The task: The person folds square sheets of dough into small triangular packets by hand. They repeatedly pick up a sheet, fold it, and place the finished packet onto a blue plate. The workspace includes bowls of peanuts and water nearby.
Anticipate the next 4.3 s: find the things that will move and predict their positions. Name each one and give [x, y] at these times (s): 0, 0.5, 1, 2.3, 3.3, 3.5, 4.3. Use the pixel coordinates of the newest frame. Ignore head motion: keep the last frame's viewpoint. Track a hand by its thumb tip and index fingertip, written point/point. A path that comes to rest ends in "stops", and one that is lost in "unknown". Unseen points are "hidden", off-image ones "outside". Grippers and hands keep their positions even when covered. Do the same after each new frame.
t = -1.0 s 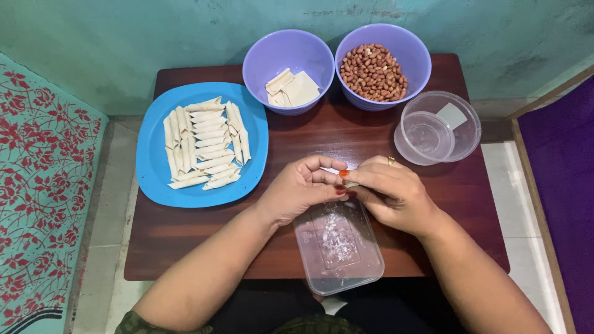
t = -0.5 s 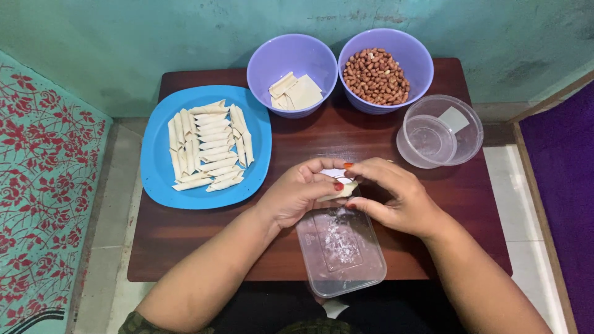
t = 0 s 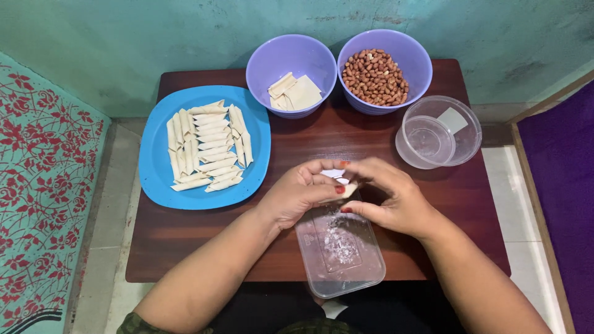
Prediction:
folded dough packet: [346, 191] [329, 166] [336, 170] [337, 169] hidden hidden hidden
left hand: [343, 192]/[344, 165] [327, 168]/[323, 145] [338, 170]/[335, 154] [340, 168]/[340, 167] [237, 147]/[239, 146] [235, 146]/[238, 145] [235, 142]/[231, 141]
right hand: [342, 206]/[342, 165] [330, 199]/[340, 153] [338, 183]/[343, 168] [340, 181]/[348, 156] [339, 185]/[351, 152] [339, 187]/[349, 155] [336, 185]/[338, 167]

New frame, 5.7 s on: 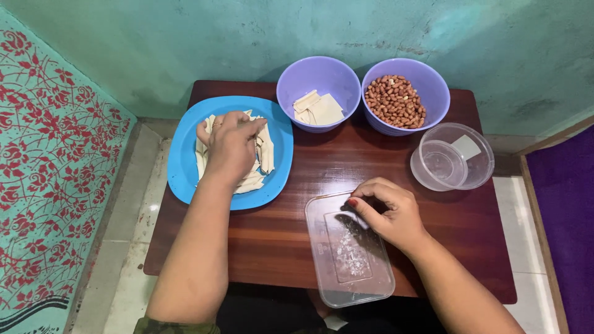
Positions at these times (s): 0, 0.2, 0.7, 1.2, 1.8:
left hand: [248, 137]/[263, 130] [253, 135]/[268, 131] [253, 134]/[265, 126] [313, 117]/[317, 113] [326, 115]/[326, 107]

